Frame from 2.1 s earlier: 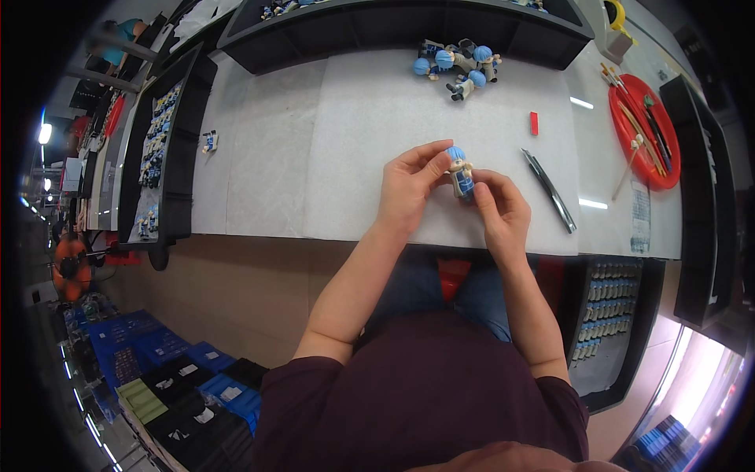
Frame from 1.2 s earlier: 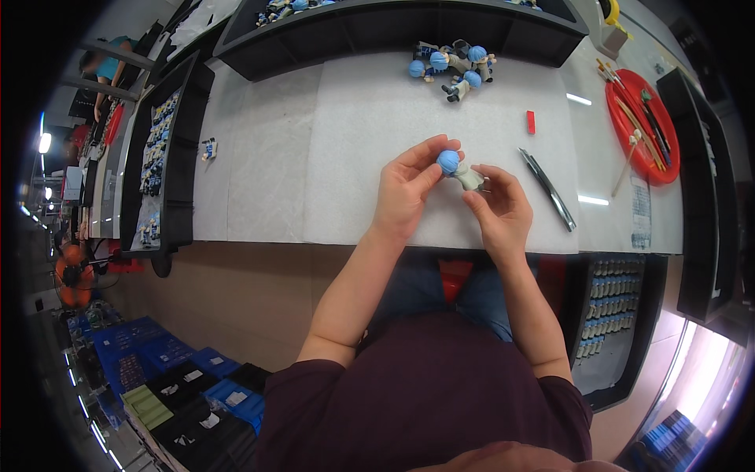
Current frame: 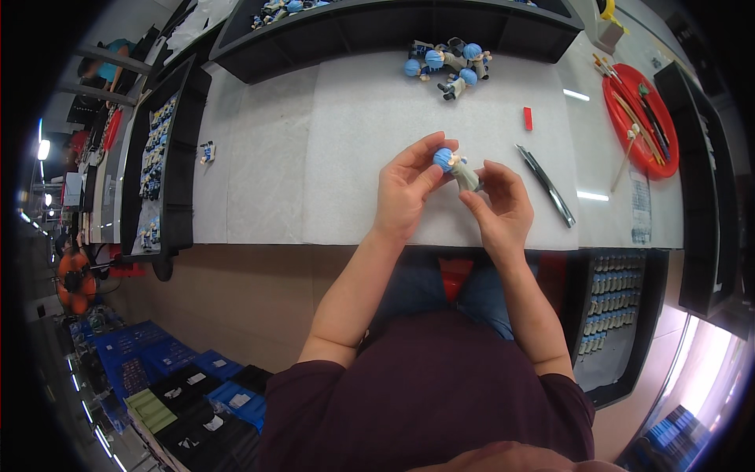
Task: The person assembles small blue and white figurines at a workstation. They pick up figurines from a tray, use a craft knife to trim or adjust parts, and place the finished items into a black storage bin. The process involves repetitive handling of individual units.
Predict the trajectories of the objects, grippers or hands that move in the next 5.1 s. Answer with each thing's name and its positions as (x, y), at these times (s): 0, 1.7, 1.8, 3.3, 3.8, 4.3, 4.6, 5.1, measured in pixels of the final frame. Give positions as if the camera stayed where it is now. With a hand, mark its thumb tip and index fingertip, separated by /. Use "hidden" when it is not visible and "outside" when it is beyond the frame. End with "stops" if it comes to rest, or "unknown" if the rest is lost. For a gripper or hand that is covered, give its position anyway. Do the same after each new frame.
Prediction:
blue-haired figurine: (457, 169) (650, 303) (642, 327) hidden hidden hidden hidden hidden
metal craft knife: (546, 185) (546, 185) (546, 185) (543, 170) (570, 163) stops
left hand: (441, 166)/(442, 135) (444, 187)/(447, 159) (446, 185)/(447, 160) (438, 200)/(445, 178) (393, 73)/(393, 36) (423, 12)/outside (421, 16)/outside (427, 17)/outside
right hand: (462, 196)/(483, 163) (643, 308)/(650, 308) (636, 328)/(641, 330) (542, 176)/(544, 156) (538, 37)/(549, 7) (448, 17)/outside stops

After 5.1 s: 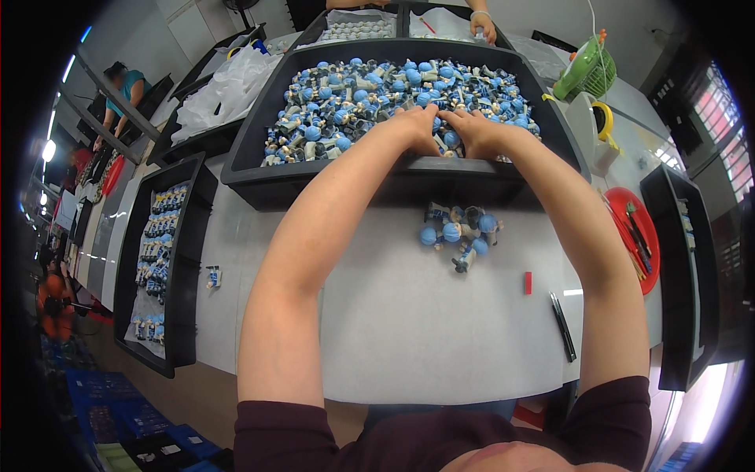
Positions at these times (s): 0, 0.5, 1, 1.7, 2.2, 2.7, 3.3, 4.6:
handful of blue-haired figurines: (445, 136) (446, 130) (443, 124) (398, 252) (408, 263) (397, 275) stops
left hand: (443, 164)/(435, 109) (440, 161)/(427, 109) (438, 147)/(430, 98) (394, 270)/(396, 220) (405, 284)/(399, 219) (410, 284)/(397, 239) (381, 261)/(368, 221) (373, 263)/(368, 237)
right hand: (464, 167)/(439, 112) (463, 164)/(442, 113) (467, 156)/(443, 122) (435, 275)/(418, 243) (436, 295)/(428, 249) (447, 240)/(449, 191) (454, 134)/(445, 82) (450, 128)/(413, 89)

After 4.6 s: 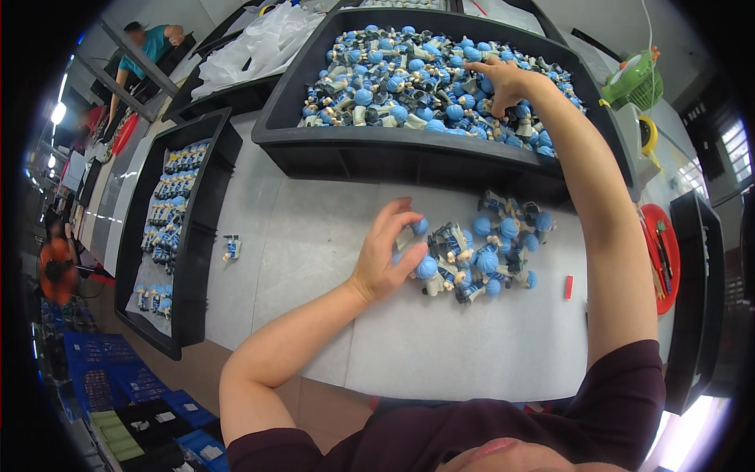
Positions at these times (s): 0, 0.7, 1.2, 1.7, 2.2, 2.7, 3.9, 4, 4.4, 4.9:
small handful of blue-haired figurines: (491, 90) (543, 76) (485, 332) (475, 314) stops
blue-haired figurine: hidden hidden hidden (495, 357) (517, 360) (510, 355) (509, 357) (513, 358) (506, 366) (503, 367)
left hand: (423, 249)/(418, 219) (433, 239)/(425, 210) (406, 229)/(396, 204) (452, 366)/(450, 350) (506, 356)/(514, 334) (501, 347)/(512, 325) (499, 342)/(510, 324) (500, 345)/(512, 327) (492, 363)/(505, 345) (490, 368)/(502, 352)
right hand: (506, 114)/(470, 67) (545, 93)/(518, 25) (503, 344)/(464, 305) (536, 347)/(550, 324) (528, 373)/(535, 359) (526, 367)/(519, 354) (514, 382)/(520, 361) (521, 381)/(524, 361) (521, 378)/(519, 366) (520, 373)/(518, 364)

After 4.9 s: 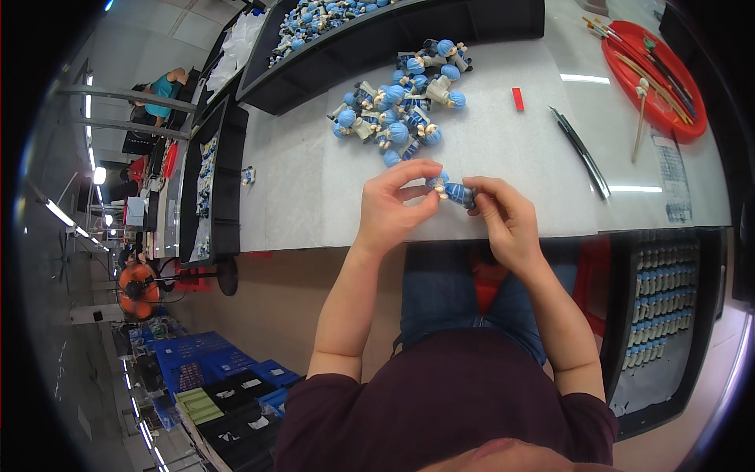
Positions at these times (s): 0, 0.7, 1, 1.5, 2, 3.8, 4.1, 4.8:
blue-haired figurine: (451, 190) (447, 195) (446, 195) (445, 196) (456, 173) (459, 177) (457, 175) (465, 171)
left hand: (435, 193)/(438, 170) (432, 197)/(433, 173) (431, 197)/(432, 173) (429, 197)/(430, 173) (431, 165)/(441, 143) (438, 161)/(451, 149) (435, 163)/(443, 146) (446, 181)/(441, 150)
right hand: (478, 197)/(466, 183) (473, 201)/(462, 187) (472, 202)/(462, 188) (471, 202)/(461, 188) (480, 186)/(471, 178) (468, 204)/(472, 183) (472, 200)/(472, 181) (495, 177)/(486, 155)

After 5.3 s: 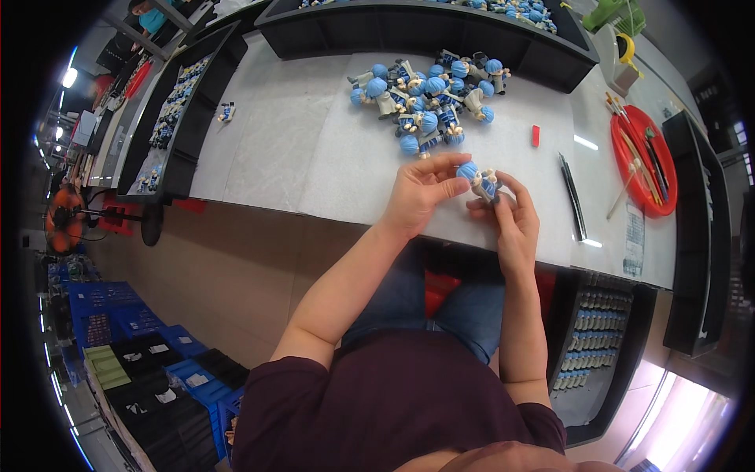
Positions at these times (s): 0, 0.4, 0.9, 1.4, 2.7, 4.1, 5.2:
blue-haired figurine: (480, 182) (478, 178) (473, 176) (471, 178) (470, 181) (472, 181) (412, 69)
left hand: (462, 186)/(466, 157) (458, 173)/(465, 148) (452, 168)/(465, 147) (454, 169)/(467, 146) (451, 170)/(467, 148) (453, 171)/(465, 150) (413, 82)/(408, 52)
right hand: (500, 195)/(495, 175) (499, 195)/(495, 174) (494, 198)/(492, 178) (483, 205)/(490, 180) (477, 209)/(486, 184) (478, 208)/(485, 185) (486, 203)/(486, 182)

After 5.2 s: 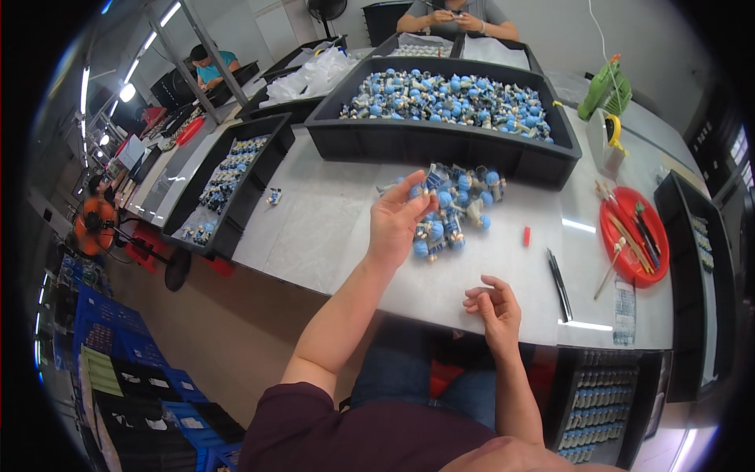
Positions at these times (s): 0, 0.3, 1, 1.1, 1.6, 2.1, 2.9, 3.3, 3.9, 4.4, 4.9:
blue-haired figurine: (425, 189) (432, 126) (439, 77) (439, 75) (445, 81) stops
left hand: (424, 199)/(423, 174) (429, 131)/(429, 117) (436, 72)/(435, 67) (438, 72)/(437, 67) (440, 82)/(440, 77) (438, 81)/(437, 74) (436, 79)/(425, 68) stops
right hand: (480, 296)/(482, 279) (488, 281)/(491, 264) (464, 77)/(460, 71) (459, 75)/(455, 66) (450, 88)/(447, 74) (447, 89)/(448, 71) (447, 87)/(441, 75) stops

